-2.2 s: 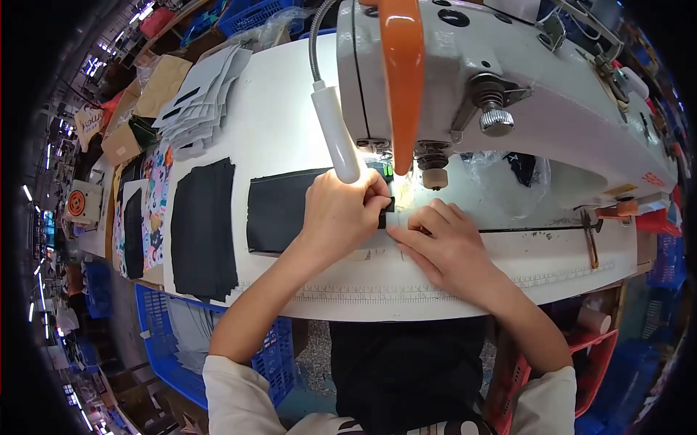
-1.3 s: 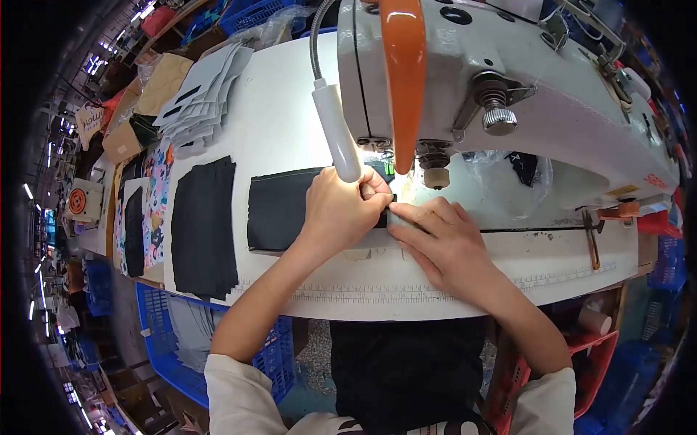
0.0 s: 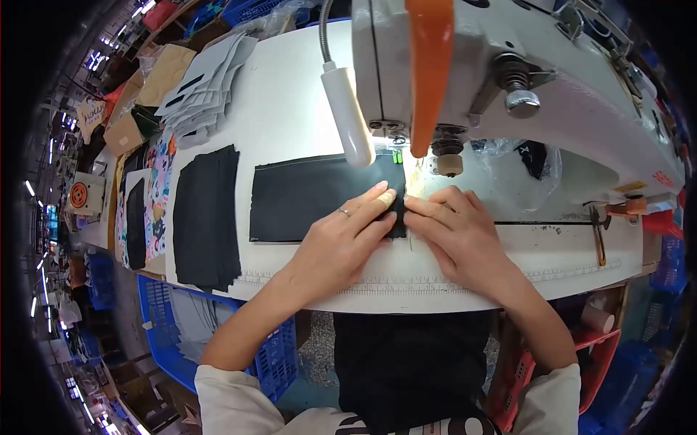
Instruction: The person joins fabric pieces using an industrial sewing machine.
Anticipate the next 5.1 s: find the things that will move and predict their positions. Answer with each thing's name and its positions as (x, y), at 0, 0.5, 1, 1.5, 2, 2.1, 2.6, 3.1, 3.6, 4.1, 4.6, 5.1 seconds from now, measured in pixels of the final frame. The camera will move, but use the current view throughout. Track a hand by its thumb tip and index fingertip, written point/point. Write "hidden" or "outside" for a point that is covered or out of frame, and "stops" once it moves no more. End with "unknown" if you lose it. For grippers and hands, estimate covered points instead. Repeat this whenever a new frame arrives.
stitched black panel with grey backing: (327, 198) (319, 201) (319, 181) (312, 144) (313, 140) (311, 137) (307, 140) (308, 138) (362, 236) (359, 234) (358, 204) (355, 209)
left hand: (375, 240)/(389, 217) (379, 243)/(386, 222) (362, 232)/(382, 219) (364, 181)/(380, 167) (365, 167)/(376, 159) (363, 167)/(375, 162) (368, 166)/(377, 160) (374, 166)/(381, 154) (389, 217)/(390, 187) (384, 223)/(384, 193) (379, 189)/(380, 161) (374, 270)/(383, 247)
right hand: (419, 236)/(410, 224) (411, 248)/(400, 233) (408, 245)/(399, 222) (403, 222)/(398, 184) (418, 224)/(411, 190) (604, 182)/(617, 152) (675, 195)/(668, 180) (669, 191)/(664, 177) (516, 241)/(517, 219) (414, 268)/(405, 246) (412, 231)/(399, 211) (425, 294)/(406, 274)

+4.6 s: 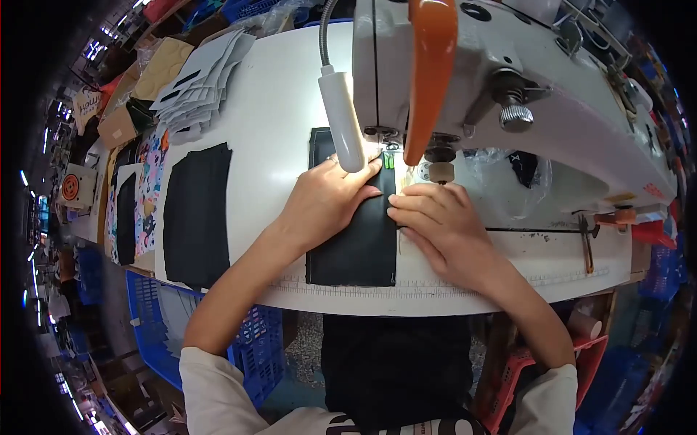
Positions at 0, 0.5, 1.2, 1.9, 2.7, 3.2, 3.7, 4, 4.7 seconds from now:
stitched black panel with grey backing: (353, 209) (351, 214) (349, 210) (352, 151) (348, 108) (328, 94) (257, 34) (341, 34) (341, 34)
left hand: (374, 195)/(377, 167) (365, 275)/(376, 253) (373, 257)/(380, 226) (375, 199)/(377, 171) (363, 148)/(361, 125) (322, 153)/(333, 139) (201, 90)/(202, 80) (268, 49)/(269, 29) (195, 64)/(195, 59)
right hand: (405, 239)/(393, 218) (415, 301)/(397, 281) (399, 304)/(389, 289) (400, 248)/(392, 229) (397, 210)/(392, 188) (376, 259)/(367, 241) (353, 307)/(345, 293) stops

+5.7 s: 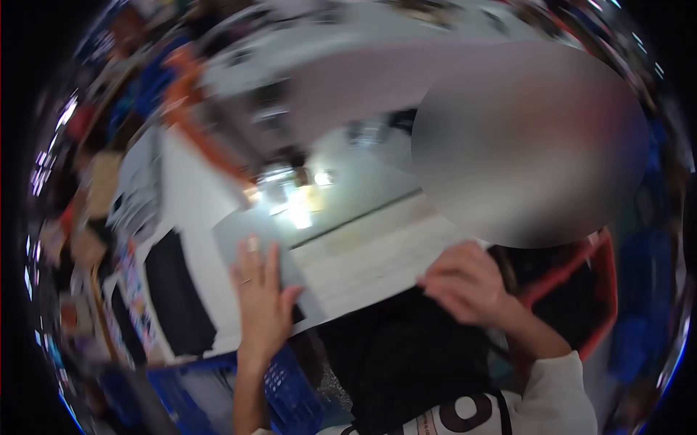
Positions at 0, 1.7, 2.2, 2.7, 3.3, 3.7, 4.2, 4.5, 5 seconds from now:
grey fabric panel with black patch: (265, 272) (390, 282) (334, 272) (331, 274) (317, 278) (317, 278) (327, 267) (329, 266) (321, 272)
narrow black fabric strip: hidden hidden hidden hidden (393, 258) (349, 256) (359, 258) (360, 256) (352, 266)
left hand: (328, 293)/(317, 256) outside (366, 283)/(348, 243) (374, 288)/(358, 252) (399, 285)/(398, 264) (319, 237)/(328, 228) (338, 205)/(328, 212) (339, 201)/(325, 209) (336, 208)/(324, 216)
right hand: (422, 311)/(418, 302) (539, 345)/(545, 348) (582, 331)/(578, 338) (600, 311)/(602, 314) (419, 266)/(415, 258) (415, 289)/(390, 267) (391, 310)/(382, 308) (390, 306)/(384, 305) (378, 339)/(370, 319)

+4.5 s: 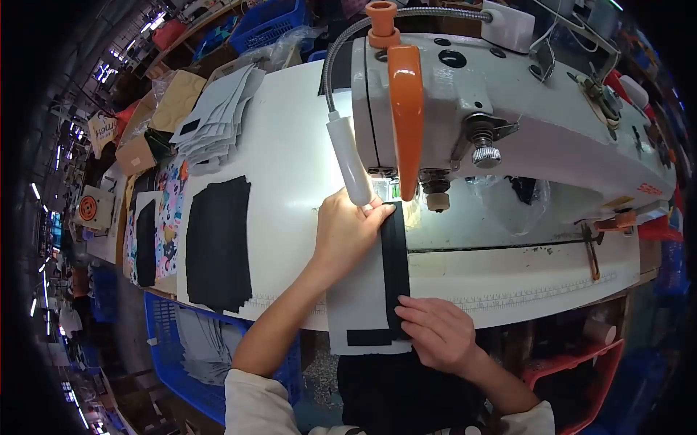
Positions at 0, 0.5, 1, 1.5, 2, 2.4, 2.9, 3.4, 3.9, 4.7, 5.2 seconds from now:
grey fabric panel with black patch: (366, 279) (357, 284) (349, 290) (333, 293) (348, 287) hidden hidden hidden hidden hidden hidden
narrow black fabric strip: (395, 272) (384, 280) (391, 283) (380, 283) (381, 281) hidden hidden hidden hidden hidden hidden
black fabric panel: (218, 244) (218, 244) (218, 244) (222, 246) (252, 282) (359, 283) (359, 285) (356, 288) (363, 271) (364, 257) (364, 264)
left hand: (385, 210)/(369, 215) (381, 216)/(367, 221) (370, 222)/(357, 219) (195, 223)/(182, 232) (177, 248)/(168, 242) (337, 250)/(319, 246) (333, 243)/(318, 227) (370, 219)/(359, 216) (377, 197)/(373, 191) (389, 334)/(388, 316) (383, 325)/(391, 304)
right hand: (412, 327)/(407, 326) (391, 356)/(389, 337) (390, 321)/(385, 288) (391, 320)/(386, 288) (393, 318)/(394, 291) (402, 318)/(404, 298) (401, 317)/(405, 302) (401, 315)/(405, 301) (408, 296)/(409, 281) (407, 277)/(402, 259) (402, 282)/(403, 263)

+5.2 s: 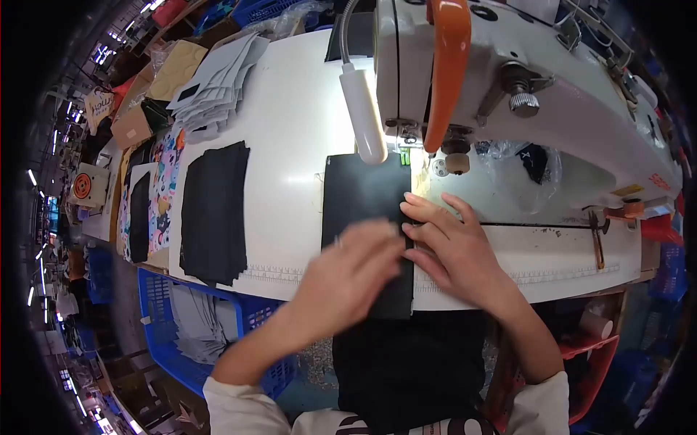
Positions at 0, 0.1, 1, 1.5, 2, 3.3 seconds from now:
black fabric panel: (368, 232) (367, 234) (367, 235) (362, 221) (367, 215) (367, 215)
left hand: (389, 297)/(399, 274) (391, 247)/(397, 215) (406, 208)/(398, 172) (405, 201)/(398, 168) outside outside
right hand: (410, 251)/(412, 230) (410, 251)/(412, 231) (591, 225)/(609, 210) (601, 217)/(605, 211) (472, 280)/(479, 275) (465, 285)/(463, 284)

